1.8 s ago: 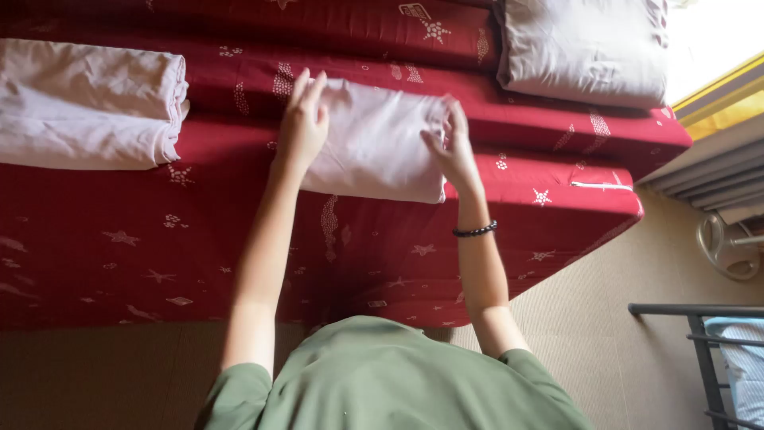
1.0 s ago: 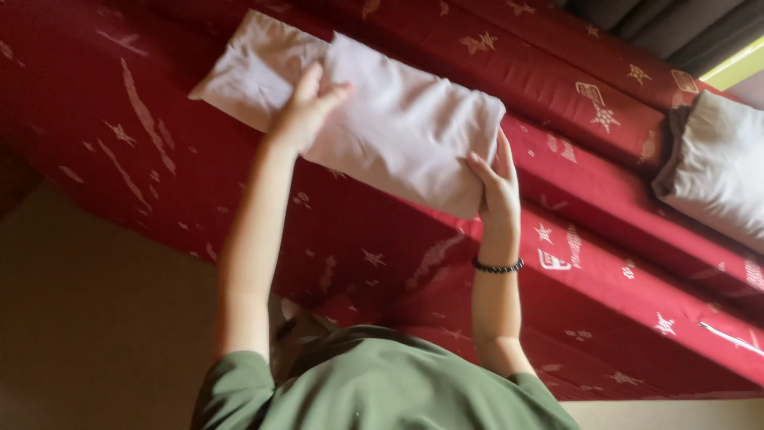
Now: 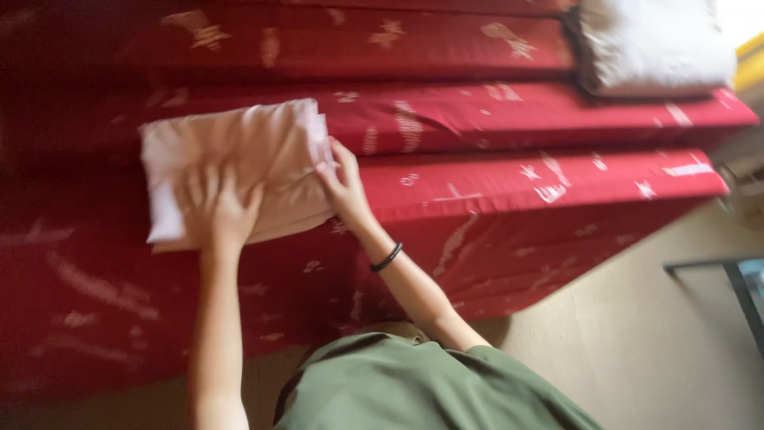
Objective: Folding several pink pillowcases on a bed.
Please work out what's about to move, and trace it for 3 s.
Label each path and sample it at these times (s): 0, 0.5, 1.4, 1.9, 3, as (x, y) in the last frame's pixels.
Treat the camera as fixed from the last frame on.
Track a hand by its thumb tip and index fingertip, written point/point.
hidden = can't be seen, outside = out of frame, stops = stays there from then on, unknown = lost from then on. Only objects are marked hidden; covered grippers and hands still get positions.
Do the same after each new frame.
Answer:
folded pink pillowcase: (239, 170) (216, 205) hidden hidden hidden
left hand: (260, 183)/(227, 161) (387, 240)/(366, 219) (504, 296)/(486, 253) (680, 409)/(673, 360) outside
right hand: (318, 166)/(330, 139) (418, 216)/(418, 191) outside/(642, 428) outside outside

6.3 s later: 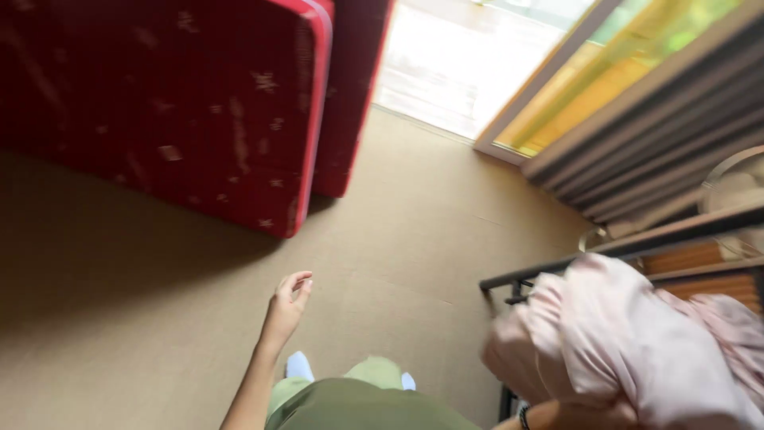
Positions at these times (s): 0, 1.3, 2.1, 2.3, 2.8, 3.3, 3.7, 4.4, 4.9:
pink pillowcase: hidden outside outside (121, 5) (87, 41) (81, 27) (42, 29) (16, 44) (64, 32)
bundle of crumpled pink pillowcases: (621, 346) (238, 25) outside stops
left hand: (309, 283)/(309, 275) (53, 138)/(64, 136) (91, 65)/(144, 73) (134, 73)/(138, 63) (98, 56)/(119, 47) (81, 76)/(94, 61) (49, 84)/(45, 71) (13, 43)/(36, 43) outside
right hand: outside/(565, 399) (256, 51)/(268, 41) (102, 40)/(87, 24) (83, 74)/(83, 60) (104, 58)/(137, 31) (43, 19)/outside outside outside outside

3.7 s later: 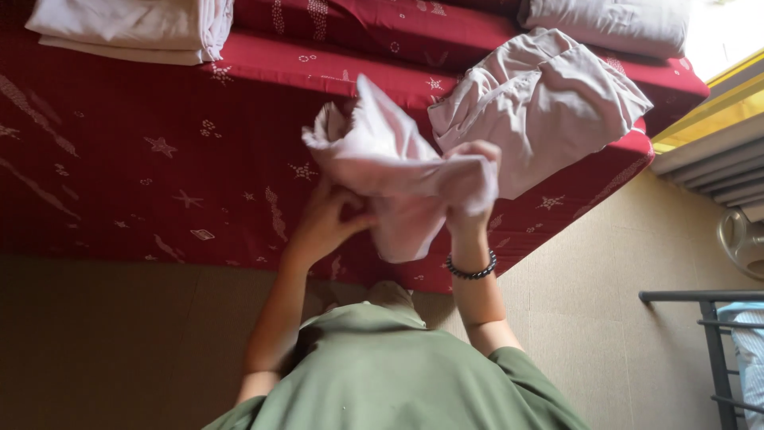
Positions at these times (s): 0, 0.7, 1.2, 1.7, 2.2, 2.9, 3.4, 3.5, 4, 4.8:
pink pillowcase: (394, 173) (407, 208) (429, 176) (425, 171) (440, 194) (374, 217) (348, 197) (349, 199) (357, 215) (386, 170)
left hand: (372, 221)/(356, 204) (405, 208)/(409, 197) (257, 190)/(272, 178) (225, 147)/(230, 138) (390, 190)/(416, 186) (279, 154)/(297, 156) (235, 159)/(258, 150) (214, 161)/(243, 145) (188, 180)/(211, 167) (217, 118)/(227, 106)
right hand: (473, 163)/(462, 150) (460, 161)/(458, 142) (657, 119)/(651, 100) (657, 131)/(640, 123) (512, 126)/(548, 85) (493, 236)/(493, 229) (461, 177)/(447, 175) (482, 172)/(472, 165) (529, 210)/(507, 185) (562, 150)/(585, 130)

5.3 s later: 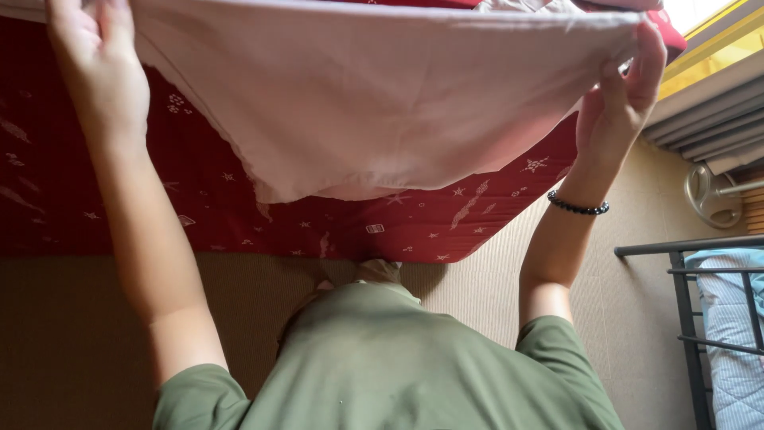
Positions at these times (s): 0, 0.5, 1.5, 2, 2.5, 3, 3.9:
pink pillowcase: (376, 96) (383, 93) (353, 199) (334, 117) (368, 180) (340, 128) (367, 145)
left hand: outside (170, 90)/(101, 40) (194, 197)/(195, 177) (206, 195)/(223, 184) (209, 144)/(231, 139) (198, 122)/(197, 132) (192, 93)/(194, 92)
right hand: (607, 61)/(643, 24) (575, 93)/(620, 47) (529, 190)/(544, 150) (503, 177)/(487, 170) (483, 179)/(481, 188) (483, 125)/(477, 112) (561, 111)/(548, 98)

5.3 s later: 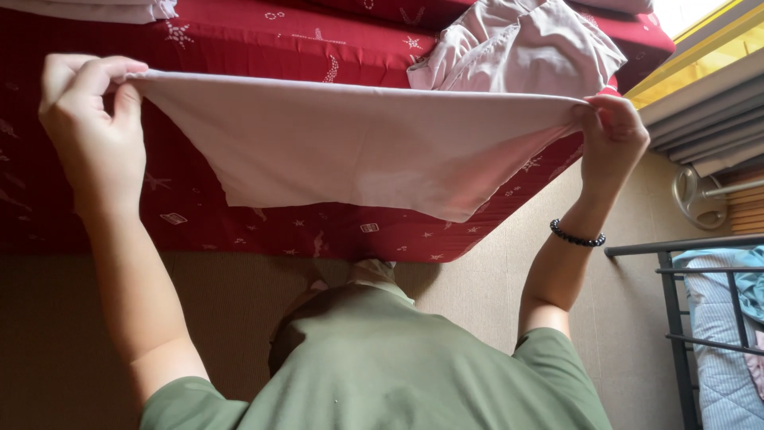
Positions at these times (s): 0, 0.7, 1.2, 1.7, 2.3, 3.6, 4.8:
pink pillowcase: (358, 143) (359, 165) (385, 147) (372, 188) (386, 187) (333, 123) (328, 89)
left hand: (130, 87)/(138, 75) (148, 65)/(145, 57) (369, 134)/(365, 129) (376, 180)/(397, 147) (308, 175)/(304, 165) (268, 251)/(264, 246) (265, 49)/(228, 53)
right hand: (584, 106)/(590, 98) (587, 123)/(583, 127) (430, 122)/(427, 119) (400, 159)/(401, 126) (503, 140)/(501, 127) (420, 234)/(414, 227) (393, 70)/(392, 90)

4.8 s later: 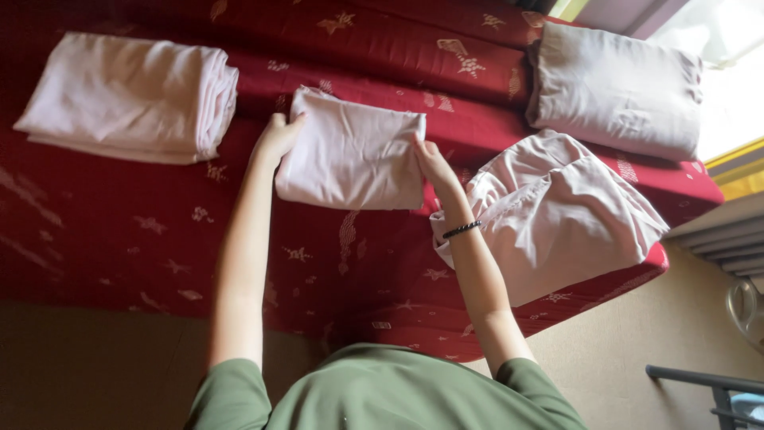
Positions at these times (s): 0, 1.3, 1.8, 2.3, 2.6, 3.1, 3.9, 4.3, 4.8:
pink pillowcase: (352, 153) (205, 113) (185, 106) (170, 128) stops
pink pillowcase: (555, 215) (555, 215) (555, 215) (555, 215) (555, 215) (544, 247) (407, 310) (353, 320) (323, 352)
left hand: (303, 115)/(272, 114) (158, 69)/(155, 84) (210, 118)/(194, 88) (264, 158)/(237, 126) (343, 229)/(341, 196) (462, 277)/(456, 230) (243, 212)/(242, 193) (173, 227)/(181, 195) (146, 276)/(167, 237)
right hand: (414, 141)/(412, 158) (280, 94)/(287, 96) (228, 139)/(249, 103) (266, 191)/(274, 161) (453, 226)/(464, 216) (524, 278)/(536, 268) (641, 370)/(625, 338) (713, 372)/(679, 301) (552, 359)/(553, 316)

